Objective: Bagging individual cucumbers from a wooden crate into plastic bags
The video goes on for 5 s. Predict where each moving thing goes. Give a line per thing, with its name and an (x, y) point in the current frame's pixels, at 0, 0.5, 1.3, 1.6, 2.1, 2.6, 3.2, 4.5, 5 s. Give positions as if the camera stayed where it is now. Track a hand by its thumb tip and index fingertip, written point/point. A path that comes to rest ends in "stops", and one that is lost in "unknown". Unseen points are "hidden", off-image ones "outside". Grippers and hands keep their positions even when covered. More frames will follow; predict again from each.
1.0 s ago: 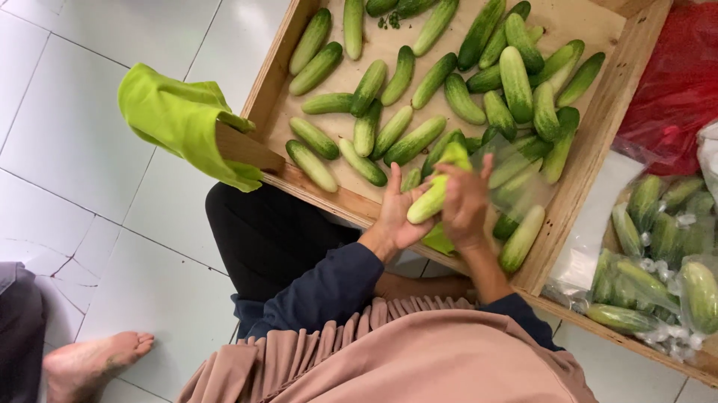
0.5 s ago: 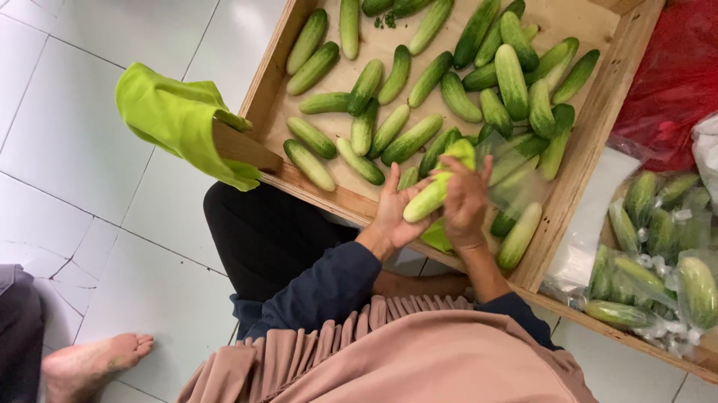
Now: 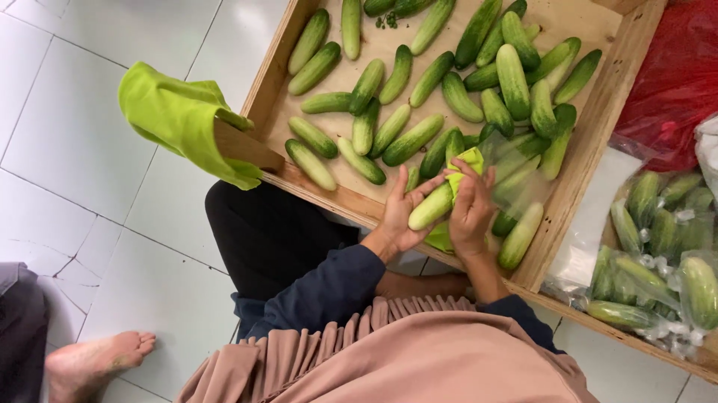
pale green cucumber: (432, 206) (425, 199) (435, 200) (421, 199) hidden hidden (426, 211) (445, 199) (435, 213)
small lime green wiping cloth: (466, 168) (447, 166) (457, 155) (426, 168) (415, 166) (426, 167) (435, 173) (461, 176) (460, 166)
left hand: (399, 166)/(449, 175) (392, 162)/(437, 164) (423, 166)/(437, 156) (415, 163)/(438, 165) (404, 171)/(414, 171) (421, 177)/(428, 168) (429, 174)/(431, 159) (430, 191)/(434, 181) (441, 200)/(453, 214)
right hand: (468, 180)/(451, 166) (433, 186)/(422, 174) (453, 171)/(444, 146) (426, 204)/(428, 172) (402, 205)/(402, 173) (415, 183)/(426, 155) (429, 182)/(429, 155) (479, 181)/(482, 189) (498, 173)/(482, 181)

